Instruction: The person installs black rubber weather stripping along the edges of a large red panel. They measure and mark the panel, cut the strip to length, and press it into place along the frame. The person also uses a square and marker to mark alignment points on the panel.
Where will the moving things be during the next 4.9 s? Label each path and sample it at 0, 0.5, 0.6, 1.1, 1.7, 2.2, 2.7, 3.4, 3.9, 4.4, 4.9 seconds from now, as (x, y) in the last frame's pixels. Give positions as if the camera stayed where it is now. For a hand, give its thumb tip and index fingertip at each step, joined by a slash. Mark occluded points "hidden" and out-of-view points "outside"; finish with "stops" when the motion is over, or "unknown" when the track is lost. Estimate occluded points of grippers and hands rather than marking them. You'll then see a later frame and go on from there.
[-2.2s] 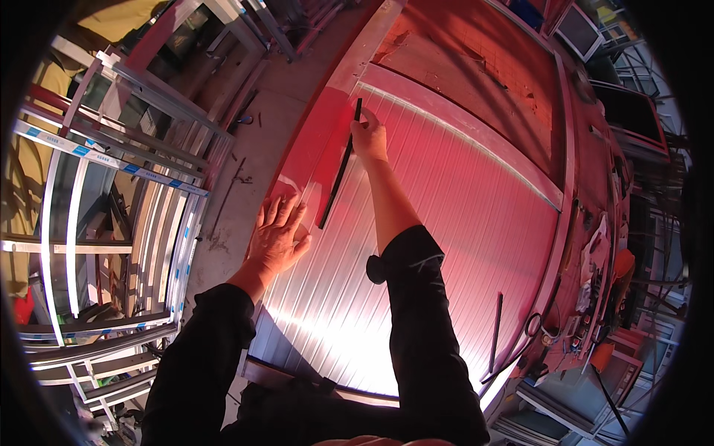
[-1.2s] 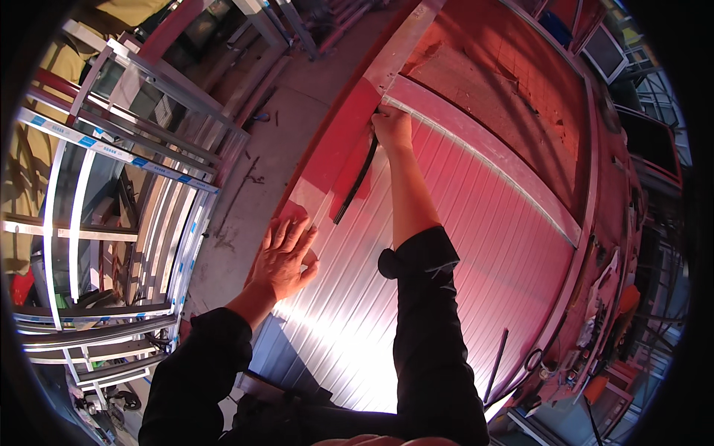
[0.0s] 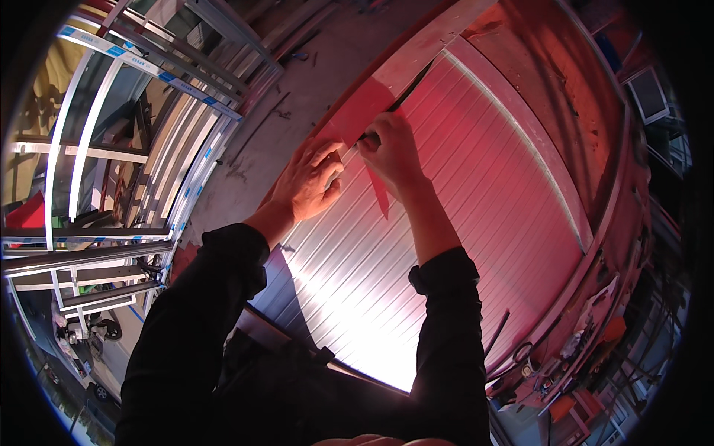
short straight black rubber strip: (496, 334) (496, 334) (496, 334) (496, 334) (496, 334) (496, 334) (399, 287) (342, 242) (363, 238) stops
curled black rubber strip: (520, 358) (520, 358) (520, 358) (520, 358) (520, 358) (520, 358) (520, 358) (520, 358) (520, 358) (516, 364) (342, 356)
left hand: (334, 180)/(339, 168) (333, 179)/(337, 168) (333, 181)/(338, 168) (330, 180)/(336, 168) (332, 176)/(339, 165) (325, 159)/(329, 150) (305, 173)/(310, 153) (294, 193)/(298, 171) (284, 171)/(288, 154) (278, 172)/(279, 151) (293, 191)/(294, 171)
right hand: (364, 143)/(371, 135) (416, 107)/(403, 102) (414, 104)/(402, 100) (451, 71)/(433, 68) (396, 123)/(384, 120) (491, 323)/(500, 319) (408, 292)/(410, 286) (336, 251)/(348, 237) (443, 349)/(446, 346) (461, 368)/(466, 360) (280, 300)/(279, 289)

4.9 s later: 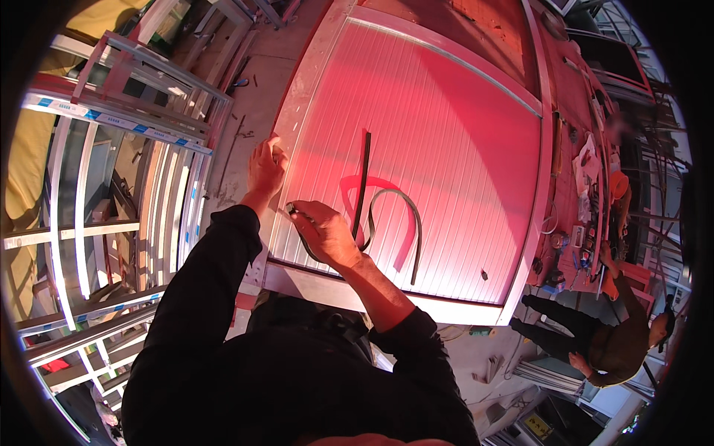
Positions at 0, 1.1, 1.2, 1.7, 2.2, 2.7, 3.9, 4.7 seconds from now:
curled black rubber strip: (370, 229) (321, 227) (320, 227) (322, 226) (345, 238) (333, 242) (304, 246) (299, 246)
left hand: (281, 154)/(276, 139) (284, 159)/(278, 141) (284, 159)/(278, 141) (285, 159)/(278, 140) (287, 156)/(281, 140) (298, 171)/(289, 155) (293, 168)/(285, 154) (291, 168)/(282, 148)
right hand: (301, 220)/(297, 212) (311, 124)/(313, 112) (310, 127)/(312, 114) (311, 127)/(307, 122) (311, 209)/(318, 202) (302, 207)/(305, 194) (307, 157)/(308, 141) (297, 151)/(292, 149)

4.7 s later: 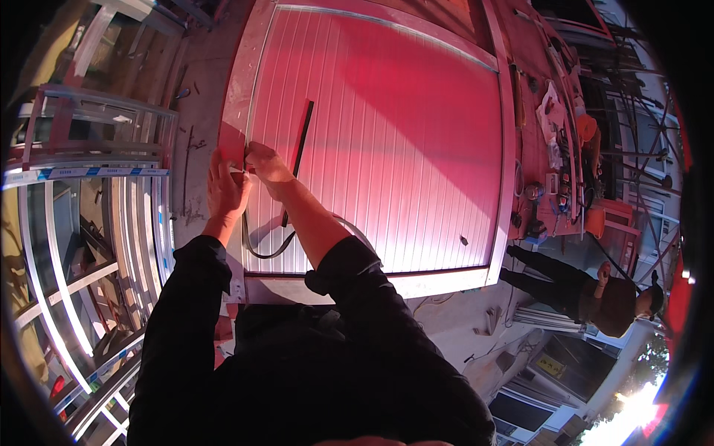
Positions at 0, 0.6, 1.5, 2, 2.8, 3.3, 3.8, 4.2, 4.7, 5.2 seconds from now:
curled black rubber strip: (271, 255) (248, 229) (276, 280) (275, 303) (265, 309) (250, 239) (253, 225) stops
black-handled scissors: (515, 220) (523, 220) (449, 227) (272, 298) (283, 274) (291, 262) (300, 249) stops
left hand: (245, 176)/(232, 158) (215, 192)/(203, 182) (240, 268)/(246, 269) (253, 272)/(260, 273) (243, 275)/(250, 276) (235, 265)/(226, 261) stops
right hand: (247, 158)/(242, 157) (506, 225)/(506, 224) (451, 215)/(439, 210) (282, 272)/(298, 276) (298, 271)/(311, 263) (266, 257)/(262, 256) (260, 257)/(254, 253) (262, 260)/(256, 253) (262, 257)/(258, 249) (262, 256)/(255, 257)

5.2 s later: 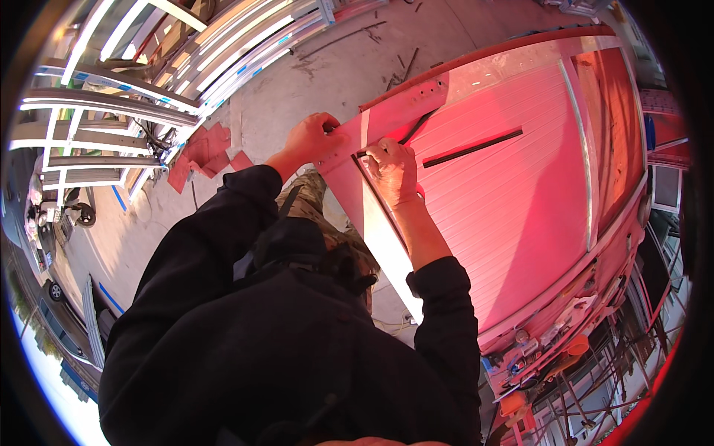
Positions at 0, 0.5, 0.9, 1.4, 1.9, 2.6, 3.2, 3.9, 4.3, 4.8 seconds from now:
curled black rubber strip: (405, 138) (406, 135) (403, 136) (403, 138) (399, 135) (407, 130) (397, 131) (418, 116) (313, 118) (334, 141)
left hand: (344, 139)/(333, 128) (343, 138)/(331, 128) (342, 138)/(331, 127) (342, 137)/(330, 127) (342, 137)/(329, 125) (340, 135)/(328, 125) (361, 147)/(352, 113) (363, 139)/(354, 119) (363, 139)/(354, 119) (361, 140)/(355, 107)
right hand: (372, 160)/(369, 153) (373, 158)/(373, 154) (365, 158)/(366, 151) (370, 159)/(362, 153) (365, 159)/(363, 153) (370, 149)/(373, 146) (398, 137)/(401, 131) (415, 120)/(424, 116) (446, 113)/(448, 100) (378, 159)/(386, 143)

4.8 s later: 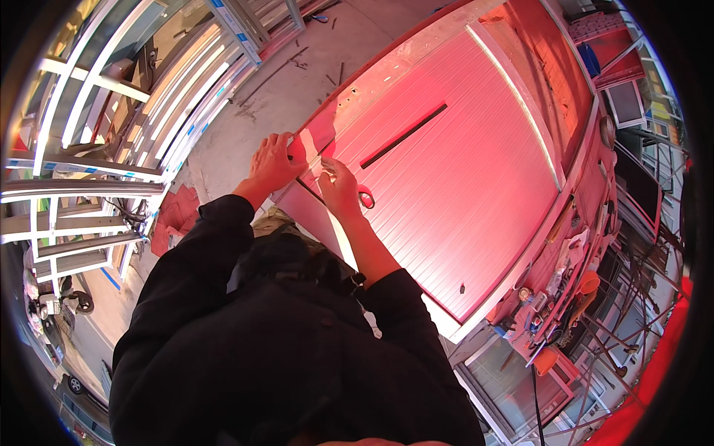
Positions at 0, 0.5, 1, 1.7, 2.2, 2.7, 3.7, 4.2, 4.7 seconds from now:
short straight black rubber strip: (404, 136) (404, 136) (404, 136) (404, 136) (405, 127) (485, 247) (482, 262) (487, 273) (487, 273)
curled black rubber strip: (279, 172) (312, 196) (466, 260) (464, 291) (457, 284) (476, 288) (478, 283) (471, 299) (471, 299)
left hand: (301, 163)/(289, 137) (355, 182)/(363, 172) (418, 241)/(411, 244) (399, 192)/(409, 175) (357, 147)/(352, 140) (443, 250)/(439, 244) (438, 266)/(444, 257) (370, 309)/(370, 304) (249, 328)/(245, 329)
right hand: (321, 175)/(325, 159) (315, 202)/(314, 197) (474, 253)/(466, 244) (480, 293)/(473, 288) (477, 285)/(469, 280) (487, 285)/(481, 280) (434, 344)/(432, 340) (388, 329)/(388, 327) (298, 273)/(308, 282)

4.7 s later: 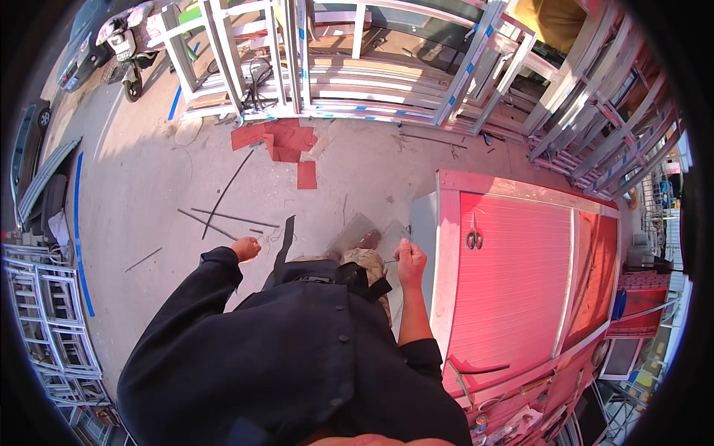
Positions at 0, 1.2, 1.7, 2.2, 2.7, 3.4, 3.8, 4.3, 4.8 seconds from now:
long black rubber strip: (257, 85) (257, 85) (257, 85) (257, 85) (259, 98) (186, 94) (144, 160) (162, 310) (230, 386)
left hand: (256, 255)/(252, 252) (262, 171)/(258, 175) (259, 202)/(266, 207) (294, 215)/(310, 213) (314, 237)/(329, 232) (238, 123)/(223, 128) (166, 170)/(165, 172) (244, 337)/(237, 327) (302, 378)/(290, 380)
right hand: (405, 240)/(398, 256) (328, 118)/(336, 128) (265, 104)/(272, 107) (263, 106)/(265, 109) (261, 105)/(264, 107) (226, 116)/(226, 120) (162, 157)/(168, 164) (181, 278)/(191, 274) (199, 385)/(199, 381)

